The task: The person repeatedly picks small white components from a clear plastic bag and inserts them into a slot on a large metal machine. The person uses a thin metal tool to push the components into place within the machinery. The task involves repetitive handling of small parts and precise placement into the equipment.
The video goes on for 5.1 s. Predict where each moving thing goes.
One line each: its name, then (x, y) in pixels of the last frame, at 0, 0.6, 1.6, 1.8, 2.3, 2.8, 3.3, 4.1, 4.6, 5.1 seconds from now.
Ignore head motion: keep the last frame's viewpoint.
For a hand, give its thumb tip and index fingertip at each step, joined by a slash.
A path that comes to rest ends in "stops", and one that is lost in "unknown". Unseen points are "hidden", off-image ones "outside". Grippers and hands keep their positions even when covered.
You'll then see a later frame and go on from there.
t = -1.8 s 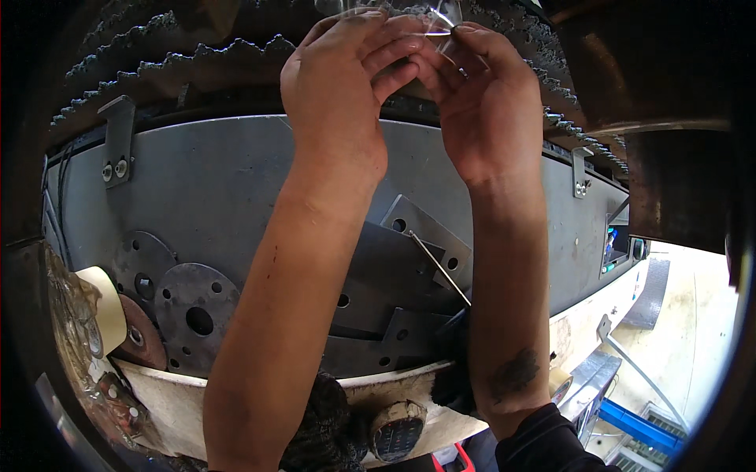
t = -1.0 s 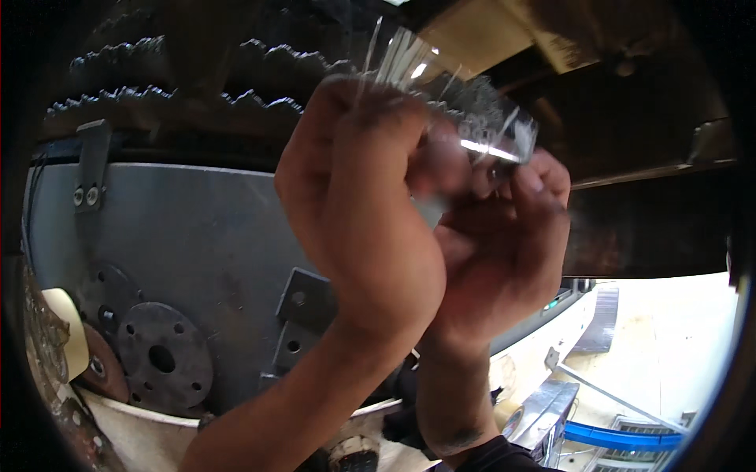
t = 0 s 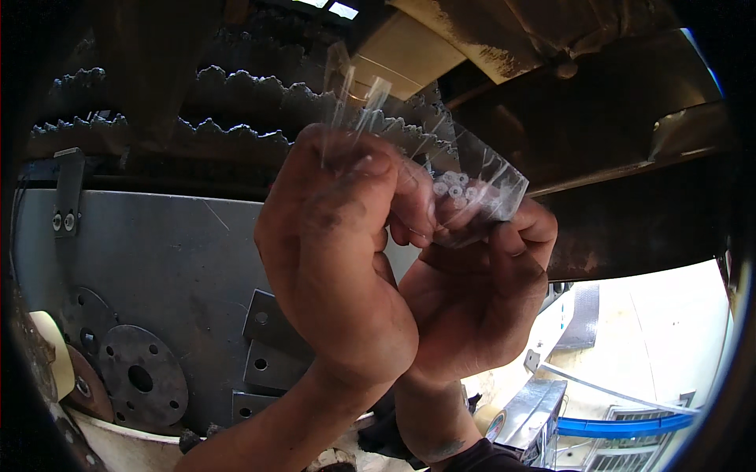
clear plastic strip with small white rings: (431, 159) (432, 162) (431, 165) (437, 164) (468, 155) (446, 149) (439, 126) (422, 75) (413, 67) (404, 50)
left hand: (336, 172)/(396, 173) (345, 171)/(399, 169) (327, 169)/(392, 162) (309, 167)/(392, 158) (485, 216)/(473, 179) (491, 194)/(476, 165) (369, 66)/(379, 88) (388, 71)/(389, 69) (394, 84)/(397, 83) (383, 73)/(384, 75)
right hand: (510, 238)/(503, 210) (510, 237)/(503, 207) (518, 235)/(506, 209) (521, 227)/(511, 203) (527, 219)/(523, 199) (572, 239)/(554, 201) (394, 363)/(396, 335) (548, 381)/(548, 370) (708, 262)/(725, 248) (680, 253)/(700, 235)

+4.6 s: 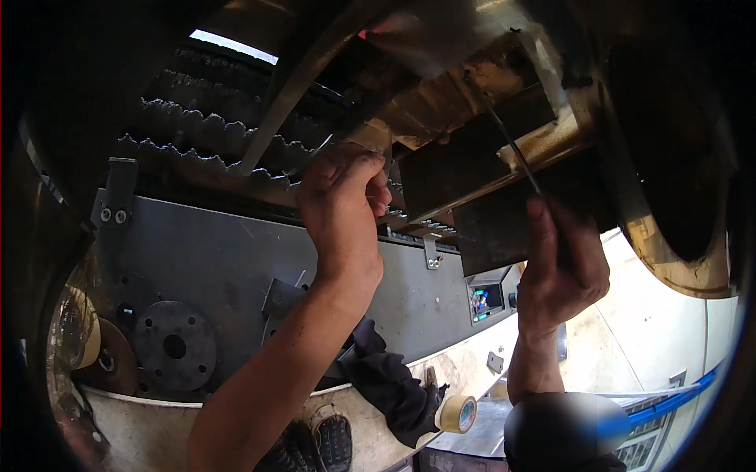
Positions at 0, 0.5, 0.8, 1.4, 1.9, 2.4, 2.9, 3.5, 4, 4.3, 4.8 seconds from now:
clear plastic strip with small white rings: (378, 151) (375, 144) (377, 150) (381, 155) (397, 152) (405, 153) (407, 153) (405, 153) (364, 153) (322, 155) (321, 174)
long silver hex key: (514, 147) (506, 156) (504, 157) (499, 155) (500, 150) (498, 151) (499, 150) (502, 148) (513, 175) (368, 321) (347, 313)
left hand: (371, 158)/(372, 158) (367, 154)/(367, 154) (372, 159)/(372, 159) (375, 162)/(374, 163) (395, 164)/(388, 155) (408, 165)/(398, 159) (407, 167)/(399, 157) (403, 165)/(395, 157) (361, 161)/(354, 154) (331, 163)/(326, 161) (322, 183)/(321, 178)
right hand: (540, 209)/(548, 197) (522, 211)/(529, 197) (519, 219)/(526, 208) (511, 217)/(518, 227) (510, 211)/(519, 223) (509, 209)/(518, 222) (513, 206)/(518, 222) (519, 204)/(521, 226) (541, 238)/(543, 235) (390, 339)/(393, 336) (350, 176)/(337, 178)

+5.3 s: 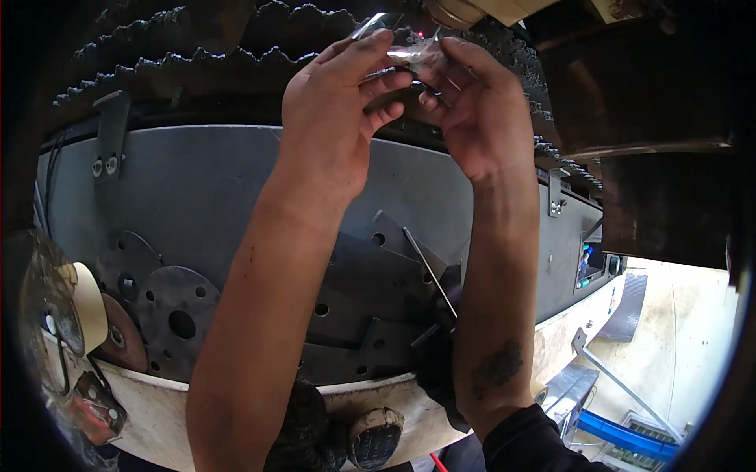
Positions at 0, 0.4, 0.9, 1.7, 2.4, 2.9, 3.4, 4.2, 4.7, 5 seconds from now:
clear plastic strip with small white rings: (404, 41) (413, 42) (417, 35) (417, 33) (427, 38) hidden hidden hidden hidden hidden
left hand: (371, 43)/(387, 39) (365, 39)/(387, 36) (367, 35)/(392, 31) (362, 32)/(392, 27) (346, 6)/(372, 10) (368, 9)/(383, 14) (208, 254)/(221, 245) (172, 340)/(182, 332) (229, 184)/(246, 183) unknown
right hand: (462, 47)/(443, 45) (466, 41)/(435, 35) (473, 39)/(435, 32) (478, 40)/(437, 28) (513, 33)/(455, 15) (566, 87)/(517, 86) (392, 466)/(405, 438) (373, 465)/(395, 438) (375, 462)/(407, 429) (378, 465)/(392, 422)

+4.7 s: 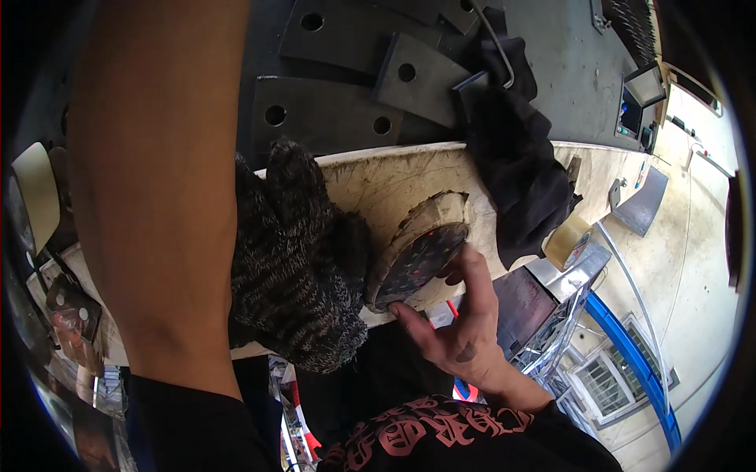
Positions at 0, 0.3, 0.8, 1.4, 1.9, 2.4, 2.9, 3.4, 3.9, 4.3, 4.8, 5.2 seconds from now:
tape-wrapped oval remote control: (418, 256) (423, 249) (448, 229) stops
right hand: (405, 305)/(452, 243) (409, 308)/(430, 229) (461, 278)/(503, 193) unknown

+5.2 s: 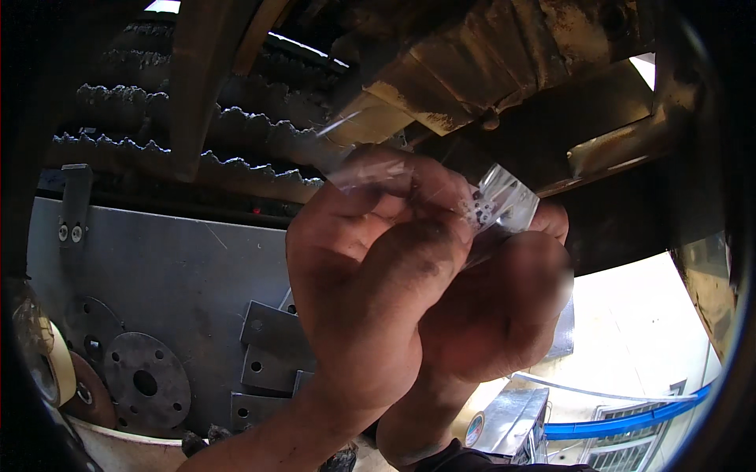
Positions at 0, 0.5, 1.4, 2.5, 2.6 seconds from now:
clear plastic strip with small white rings: (476, 195) (491, 209) (478, 210) (413, 132) (421, 136)
left hand: (431, 240)/(453, 199) (447, 244)/(470, 201) (419, 244)/(461, 204) (402, 93)/(421, 112) (397, 88)/(421, 109)
right hand: (526, 252)/(522, 220) (532, 259)/(531, 229) (534, 255)/(524, 224) (396, 345)/(393, 331) (374, 361)/(377, 347)

